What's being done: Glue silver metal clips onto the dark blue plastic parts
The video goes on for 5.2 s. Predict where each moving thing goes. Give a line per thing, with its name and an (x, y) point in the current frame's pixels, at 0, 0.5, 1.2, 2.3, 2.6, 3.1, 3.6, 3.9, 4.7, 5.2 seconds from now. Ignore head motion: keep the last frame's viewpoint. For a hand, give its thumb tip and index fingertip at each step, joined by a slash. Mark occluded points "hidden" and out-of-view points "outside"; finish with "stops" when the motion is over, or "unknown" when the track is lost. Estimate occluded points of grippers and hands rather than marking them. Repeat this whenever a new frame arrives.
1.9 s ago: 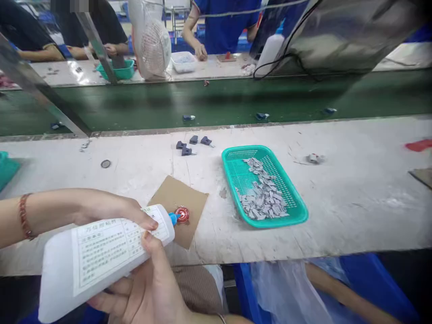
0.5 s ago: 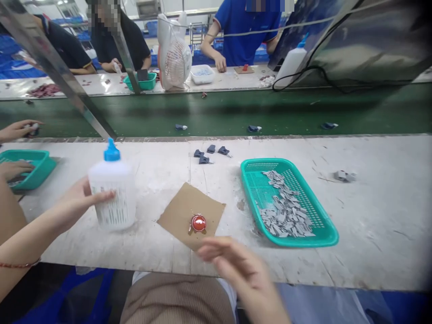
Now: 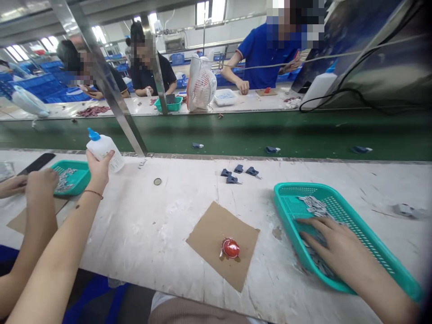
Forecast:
white glue bottle with blue nozzle: (105, 153) (116, 150) stops
dark blue plastic part: (198, 145) (198, 145) (179, 147) (209, 223) (213, 229) (223, 239) (217, 240) (213, 240) (193, 231) (121, 208)
small silver clip: hidden hidden hidden (240, 245) (230, 245) (233, 233) (216, 237) (214, 239) (192, 236) hidden
left hand: (112, 148)/(100, 142) (124, 150)/(118, 141) (186, 144)/(183, 139) (210, 221)/(211, 217) (212, 227)/(213, 223) (218, 236)/(219, 231) (216, 240)/(216, 234) (213, 243)/(212, 234) (202, 233)/(201, 222) (129, 204)/(124, 202)
right hand: (300, 229)/(295, 222) (314, 232)/(306, 230) (320, 234)/(315, 228) (241, 246)/(236, 239) (231, 246)/(227, 245) (233, 231)/(234, 229) (217, 240)/(216, 231) (213, 242)/(212, 237) (226, 237)/(221, 233) (317, 239)/(313, 233)

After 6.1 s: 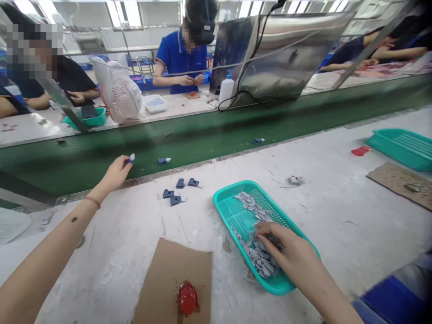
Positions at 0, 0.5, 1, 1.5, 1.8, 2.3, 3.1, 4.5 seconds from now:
dark blue plastic part: (129, 160) (131, 179) (136, 209) (144, 268) outside outside outside outside
dark blue plastic part: (163, 160) (169, 169) (169, 188) (159, 191) stops
small silver clip: hidden hidden hidden hidden (215, 304) (219, 306) (188, 309) outside
left hand: (130, 164)/(131, 162) (166, 171)/(168, 167) (176, 193)/(174, 186) (154, 245)/(153, 224) (139, 304)/(142, 282) outside/(144, 314) outside outside
right hand: (259, 234)/(257, 238) (305, 306)/(301, 294) outside/(219, 316) (236, 323)/(227, 307) (235, 321)/(216, 307) (227, 314)/(221, 309) (193, 312)/(189, 308) outside

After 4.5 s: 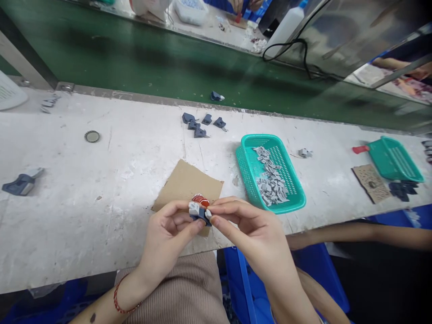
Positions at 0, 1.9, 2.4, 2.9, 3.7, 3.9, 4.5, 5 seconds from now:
dark blue plastic part: (201, 213) (186, 211) (118, 204) (36, 197) stops
dark blue plastic part: (188, 118) (188, 118) (188, 118) (188, 118) hidden hidden (158, 138) (158, 193)
dark blue plastic part: (217, 96) (217, 96) (217, 96) (217, 96) (135, 75) (123, 72) (173, 140) (171, 143)
small silver clip: (209, 214) (188, 219) hidden hidden hidden hidden hidden hidden
small silver clip: hidden hidden hidden hidden (265, 193) (252, 197) (216, 203) (207, 204)
left hand: (205, 218)/(202, 208) (196, 215)/(195, 201) unknown
right hand: (210, 217)/(209, 212) (236, 208)/(230, 205) (263, 184)/(254, 182) (260, 181)/(258, 186) (267, 199)/(263, 194) (253, 201)/(248, 196) (220, 205)/(213, 201) (211, 205)/(205, 205)

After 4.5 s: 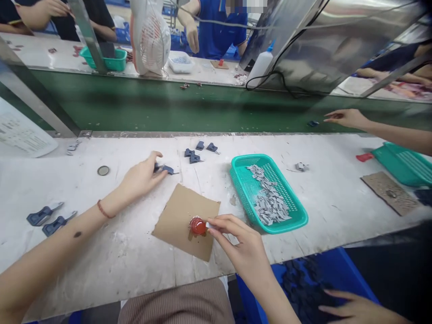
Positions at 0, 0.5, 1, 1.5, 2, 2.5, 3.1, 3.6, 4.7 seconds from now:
dark blue plastic part: (156, 167) (155, 217) (184, 231) (189, 233) (188, 234) (187, 227) (173, 227) (94, 213) (76, 214)
small silver clip: (208, 224) (200, 226) (211, 225) (197, 233) (196, 235) (192, 232) (175, 234) hidden hidden
left hand: (167, 171)/(164, 162) (159, 214)/(157, 211) (186, 233)/(186, 224) (192, 236)/(193, 226) (193, 236)/(194, 226) (193, 235)/(191, 211) (176, 230)/(177, 220) (109, 215)/(103, 204) (176, 172)/(176, 170)
right hand: (212, 227)/(205, 223) (204, 227)/(199, 227) (213, 225)/(213, 222) (199, 235)/(197, 232) (196, 237)/(195, 234) (195, 230)/(192, 228) (265, 197)/(261, 193) (252, 199)/(248, 199) (260, 223)/(257, 217)

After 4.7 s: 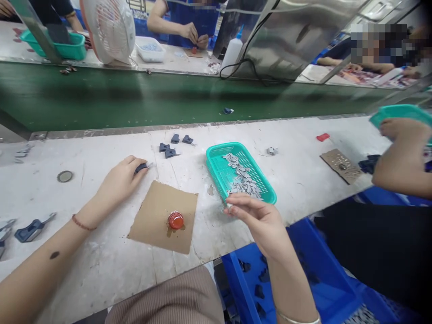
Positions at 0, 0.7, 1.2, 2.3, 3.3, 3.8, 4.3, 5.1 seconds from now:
dark blue plastic part: (142, 167) (141, 220) (150, 229) (169, 230) (160, 232) hidden hidden (34, 221)
dark blue plastic part: (164, 148) (164, 148) (164, 148) (164, 148) (164, 148) (164, 148) (164, 148) (149, 159)
small silver clip: (226, 210) (201, 219) (199, 220) (175, 225) (162, 238) hidden hidden hidden
left hand: (148, 168)/(150, 165) (144, 217)/(147, 213) (148, 230)/(151, 222) (169, 233)/(169, 224) (171, 236)/(168, 218) unknown
right hand: (230, 208)/(228, 203) (207, 224)/(199, 220) (202, 222)/(197, 219) (177, 226)/(173, 220) (169, 236)/(162, 235) (236, 194)/(229, 196) (231, 195)/(233, 200) (193, 216)/(187, 213)

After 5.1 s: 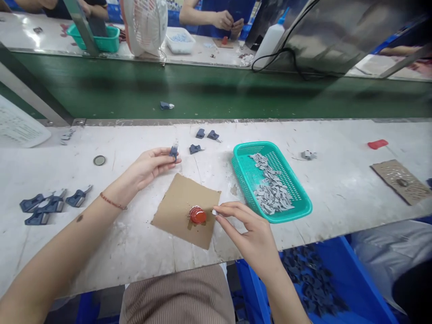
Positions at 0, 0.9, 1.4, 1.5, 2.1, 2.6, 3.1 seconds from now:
dark blue plastic part: (174, 152) (179, 203) (185, 213) (185, 213) (182, 211) (179, 209) (149, 180)
small silver clip: (214, 212) (199, 213) (195, 211) (190, 213) (185, 214) (180, 214) (150, 184)
left hand: (176, 157)/(177, 154) (180, 210)/(180, 193) (188, 221)/(183, 213) (187, 221)/(182, 213) (185, 218)/(182, 212) (189, 223)/(190, 197) (161, 183)/(158, 177)
right hand: (219, 214)/(212, 210) (204, 215)/(194, 211) (198, 212)/(192, 206) (193, 213)/(188, 206) (188, 217)/(181, 207) (184, 215)/(179, 211) (262, 188)/(255, 187)

